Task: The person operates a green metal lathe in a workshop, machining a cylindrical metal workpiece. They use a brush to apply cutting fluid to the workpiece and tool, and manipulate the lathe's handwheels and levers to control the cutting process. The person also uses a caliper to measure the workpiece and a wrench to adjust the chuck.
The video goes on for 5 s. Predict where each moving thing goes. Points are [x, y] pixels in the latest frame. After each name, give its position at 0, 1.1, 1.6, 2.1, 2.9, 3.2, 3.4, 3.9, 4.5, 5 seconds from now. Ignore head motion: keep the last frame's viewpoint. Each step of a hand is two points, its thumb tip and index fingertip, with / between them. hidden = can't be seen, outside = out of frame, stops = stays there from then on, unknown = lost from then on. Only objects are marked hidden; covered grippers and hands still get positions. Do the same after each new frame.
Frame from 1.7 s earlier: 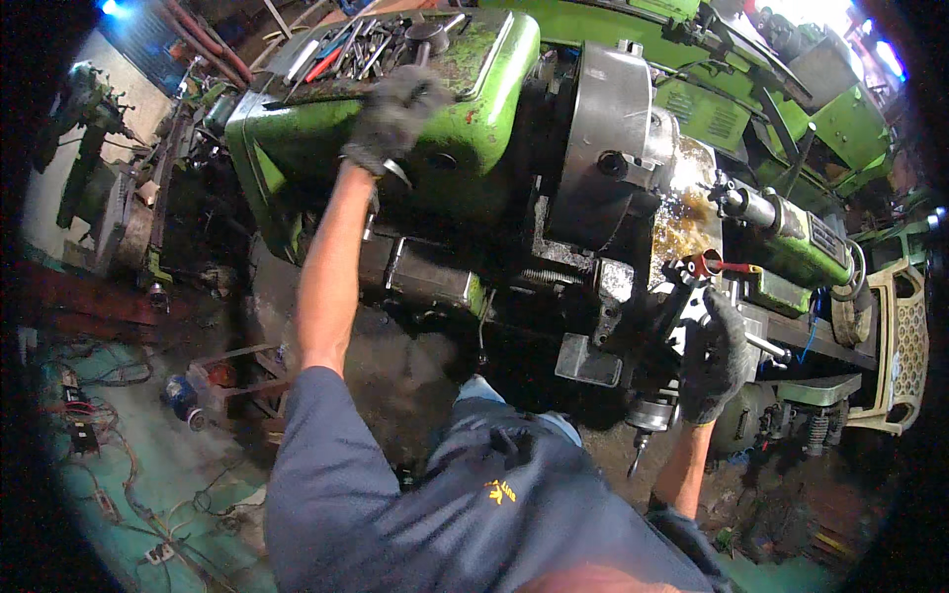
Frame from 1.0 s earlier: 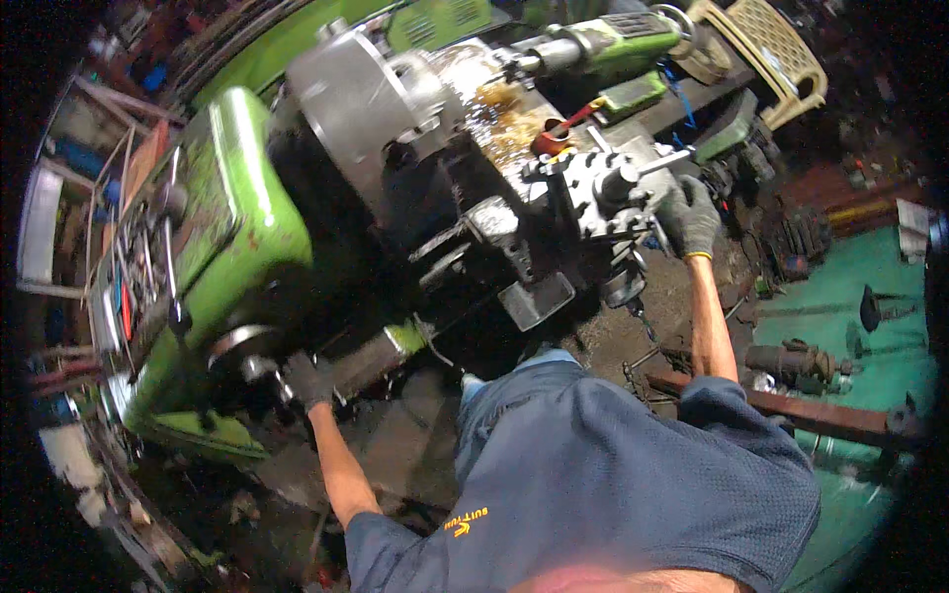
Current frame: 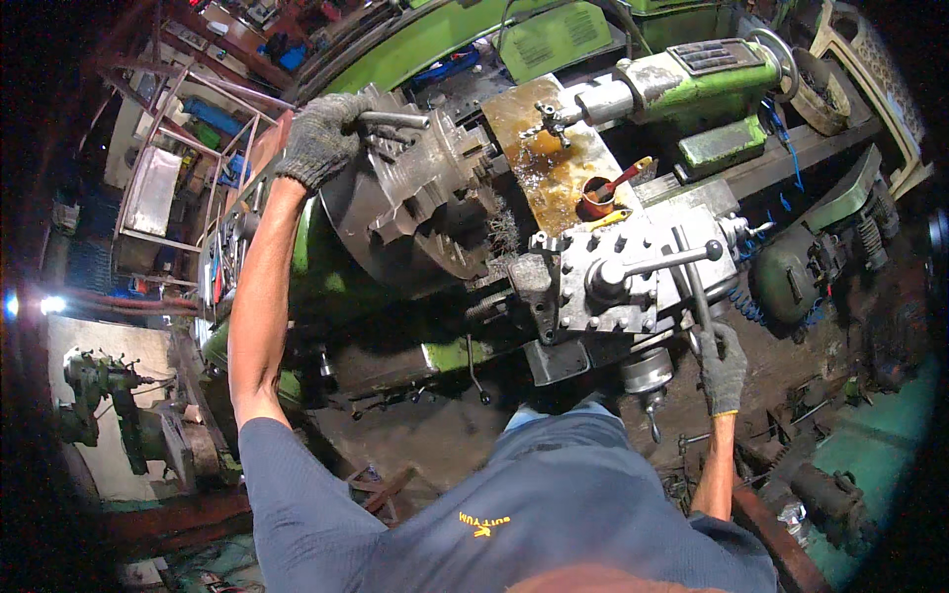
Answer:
T-handle chuck key: [371, 120] [389, 105] [400, 99] [396, 74] [384, 77] [376, 104] [373, 90] [399, 91] [368, 90] [370, 86]
steel extension pipe: [695, 289] [547, 237] [553, 221] [538, 142] [547, 90] [568, 52] [552, 32] [706, 170] [668, 260] [679, 273]
left hand: [355, 133]/[364, 107] [423, 101]/[423, 99] [437, 103]/[439, 100] [424, 73]/[427, 69] [412, 76]/[410, 71] [410, 92]/[404, 90] [423, 84]/[405, 80] [439, 104]/[454, 59] [386, 87]/[379, 76] [394, 92]/[383, 67]
right hand: [707, 334]/[712, 327] [591, 305]/[609, 285] [600, 284]/[615, 259] [618, 193]/[648, 189] [636, 119]/[656, 124] [634, 55]/[637, 48] [602, 37]/[612, 28] [720, 225]/[725, 220] [681, 292]/[704, 311] [731, 174]/[737, 168]

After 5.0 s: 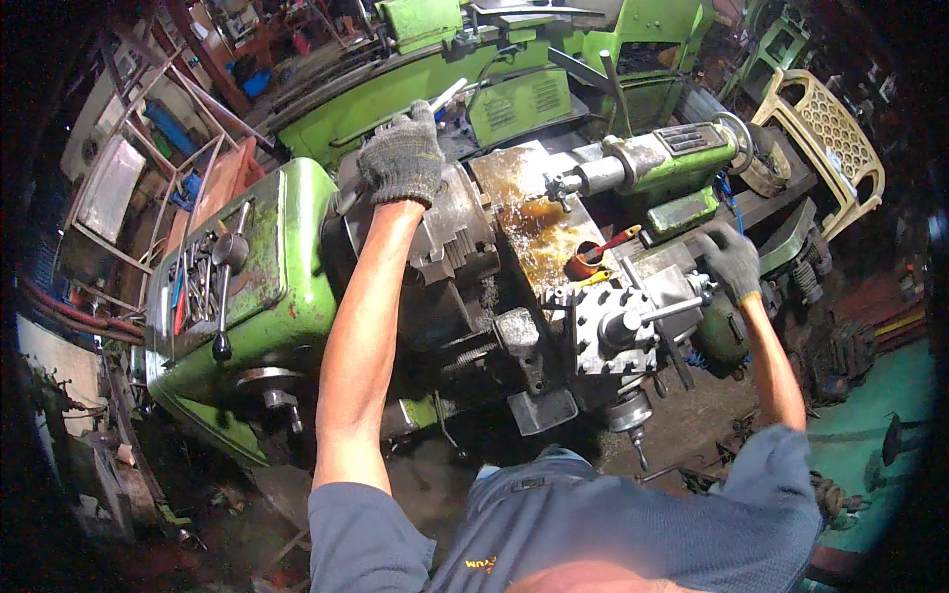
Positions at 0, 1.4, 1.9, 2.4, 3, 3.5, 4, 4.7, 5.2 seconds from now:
T-handle chuck key: [412, 125] [408, 130] [416, 126] [418, 128] [406, 130] [392, 133] [389, 134] [349, 147] [318, 188]
small cylindrical metal workpiece: hidden hidden [498, 153] [668, 176] [778, 369] [745, 363] [743, 338] [727, 312] [728, 282]
left hand: [423, 137]/[415, 109] [419, 131]/[414, 116] [425, 126]/[421, 115] [436, 114]/[431, 111] [428, 117]/[420, 111] [404, 163]/[370, 121] [386, 175]/[356, 122] [351, 178]/[335, 131] [309, 203]/[276, 164]
right hand: [702, 237]/[706, 232] [511, 213]/[514, 207] [497, 165]/[503, 161] [680, 177]/[664, 163] [788, 367]/[780, 353] [757, 351]/[751, 345] [756, 330]/[745, 326] [738, 306]/[730, 310] [734, 278]/[736, 282]

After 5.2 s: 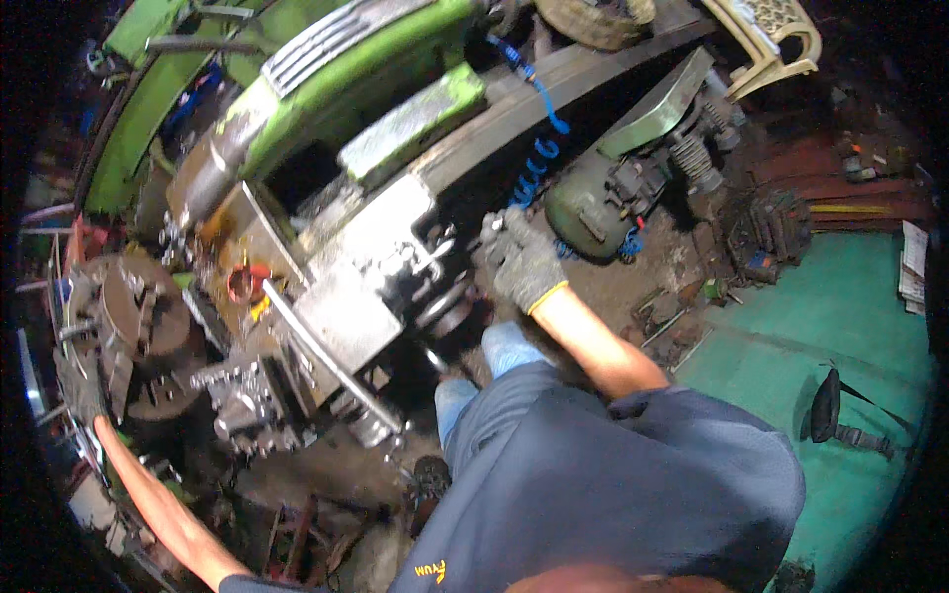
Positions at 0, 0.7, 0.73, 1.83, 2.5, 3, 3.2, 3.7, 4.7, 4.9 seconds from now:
T-handle chuck key: [80, 329] [72, 360] [77, 324] [76, 347] [73, 307] [68, 306] [66, 300] [68, 304] [64, 297] [62, 297]
small cylindrical metal workpiece: [494, 224] [529, 28] [534, 29] hidden hidden hidden hidden hidden hidden hidden
small cylindrical metal workpiece: hidden hidden hidden [339, 18] [261, 242] [261, 300] [286, 247] [160, 265] [181, 256] [178, 258]
left hand: [82, 349]/[54, 344] [88, 391]/[66, 384] [89, 380]/[67, 373] [101, 360]/[66, 367] [93, 322]/[55, 321] [79, 319]/[56, 313] [82, 314]/[57, 305] [75, 317]/[57, 309] [76, 310]/[59, 297] [80, 313]/[57, 298]
right hand: [513, 210]/[516, 215] [529, 9]/[526, 16] [518, 10]/[515, 15] [337, 30]/[345, 1] [259, 260]/[255, 211] [276, 274]/[265, 275] [312, 213]/[283, 229] [172, 288]/[169, 263] [196, 258]/[192, 246] [192, 257]/[190, 249]

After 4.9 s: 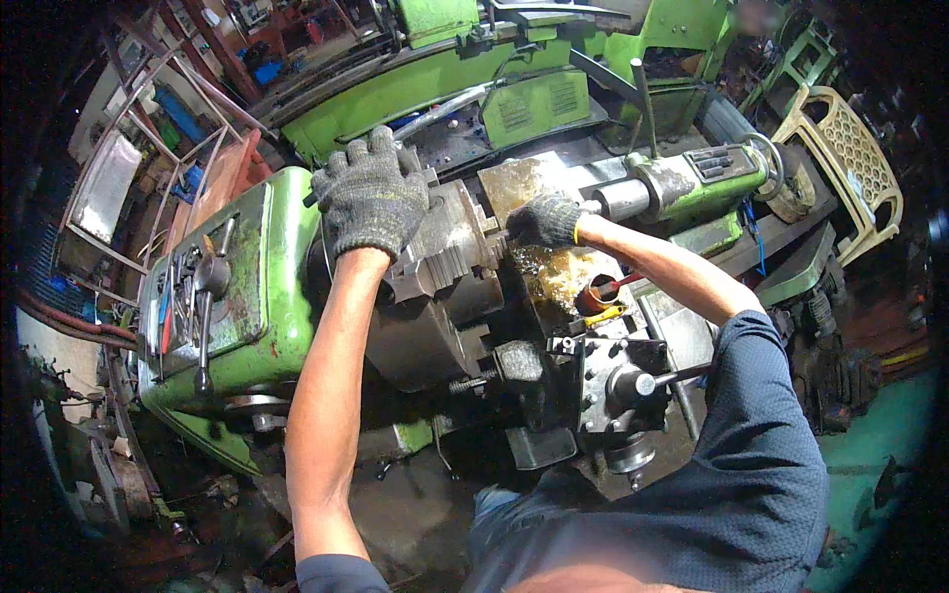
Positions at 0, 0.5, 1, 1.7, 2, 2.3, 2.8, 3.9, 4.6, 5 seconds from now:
T-handle chuck key: [394, 138] [392, 148] [392, 154] [377, 152] [410, 151] [421, 140] [429, 152] [424, 184] [418, 184] [433, 169]
steel extension pipe: [669, 368] [669, 368] [669, 368] [669, 368] [669, 368] [669, 368] [669, 368] [700, 249] [652, 215] [655, 197]
left hand: [408, 176]/[378, 131] [406, 174]/[371, 133] [408, 178]/[373, 130] [437, 145]/[409, 97] [383, 125]/[399, 132] [448, 119]/[427, 100] [514, 155]/[491, 142] [443, 190]/[439, 170] [449, 191]/[442, 177] [459, 180]/[454, 171]
right hand: [523, 241]/[516, 234] [514, 252]/[501, 233] [508, 245]/[497, 231] [509, 254]/[496, 235] [519, 245]/[504, 225] [511, 245]/[499, 228] [547, 241]/[528, 209] [738, 308]/[743, 312] [704, 251]/[722, 241] [694, 237]/[704, 218]

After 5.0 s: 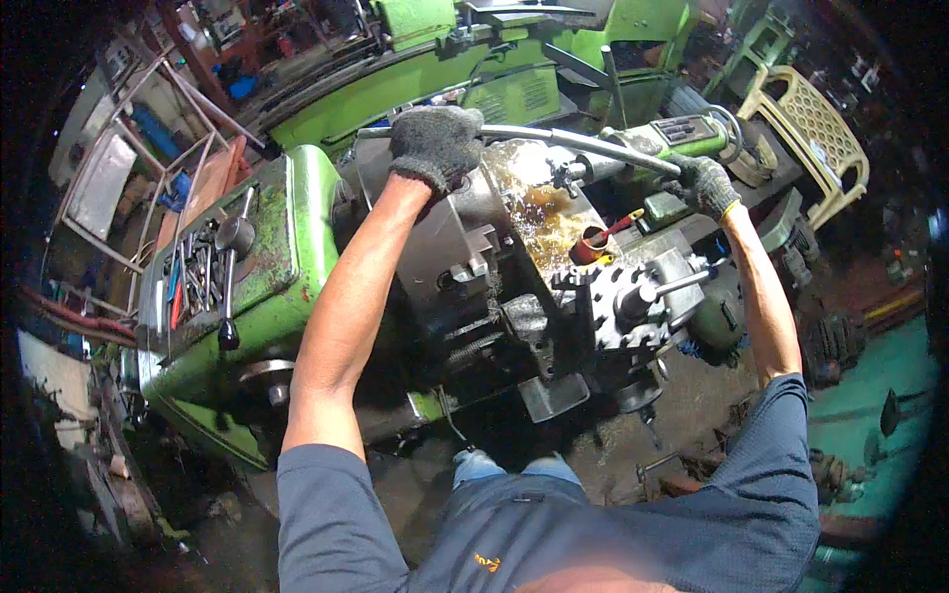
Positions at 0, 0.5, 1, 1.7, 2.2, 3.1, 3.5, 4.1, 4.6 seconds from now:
T-handle chuck key: [448, 133] [451, 107] [470, 138] [425, 162] [417, 159] [425, 144] [412, 176] [349, 422] [330, 440]
steel extension pipe: [627, 153] [624, 177] [601, 295] [566, 80] [525, 84] [571, 97] [615, 87] [689, 298] [661, 300]
left hand: [471, 141]/[465, 135] [470, 126]/[473, 117] [473, 175]/[481, 159] [443, 177]/[423, 162] [414, 169]/[394, 170] [438, 159]/[428, 146] [420, 202]/[389, 177] [345, 429]/[334, 420] [300, 454]/[295, 449]
right hand: [664, 184]/[671, 169] [666, 215]/[692, 225] [612, 348]/[639, 351] [610, 74]/[618, 60] [567, 75]/[566, 71] [621, 98]/[623, 95] [665, 79]/[652, 61] [693, 332]/[697, 345] [674, 328]/[674, 338]

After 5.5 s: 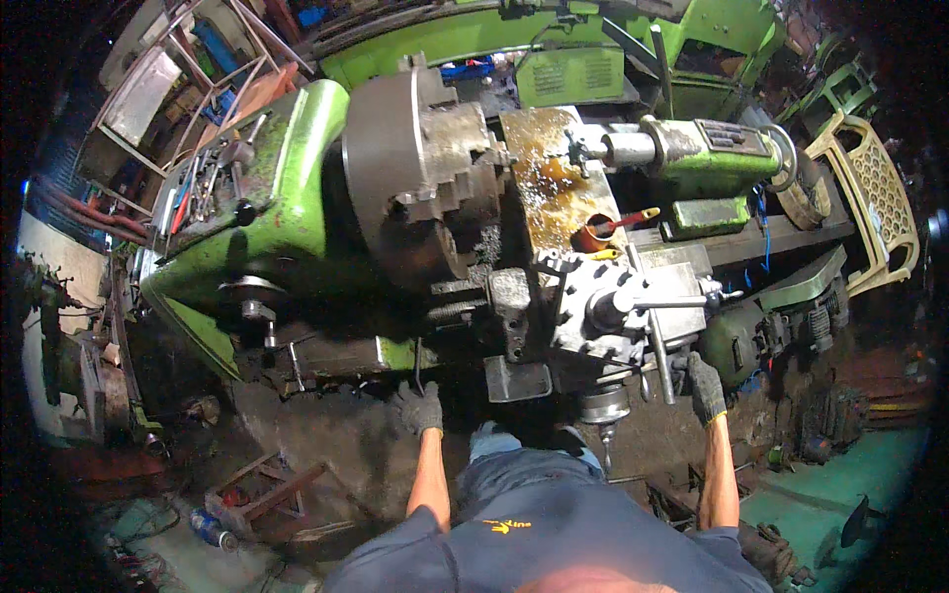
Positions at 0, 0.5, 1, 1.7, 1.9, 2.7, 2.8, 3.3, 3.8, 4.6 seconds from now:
red-handled brush: [627, 221] [627, 221] [627, 221] [620, 212] [627, 205] [648, 193] [641, 201] [599, 143] [587, 151] [553, 154]
thin control lever with black knob: [418, 368] [419, 357] [462, 368] hidden hidden hidden hidden hidden hidden hidden
left hand: [427, 384]/[402, 381] [404, 362]/[405, 367] [493, 507]/[494, 505] [510, 377]/[484, 359] [594, 297]/[578, 276] [597, 304]/[583, 292] [603, 302]/[590, 290] [615, 296]/[602, 289] [619, 296]/[608, 287] [614, 299]/[600, 287]
right hand: [693, 354]/[677, 367] [710, 411]/[707, 419] [705, 375]/[702, 373] [611, 209]/[609, 200] [624, 196]/[621, 197] [647, 184]/[641, 183] [649, 188]/[639, 187] [610, 134]/[603, 129] [591, 144]/[590, 136] [562, 163]/[555, 154]

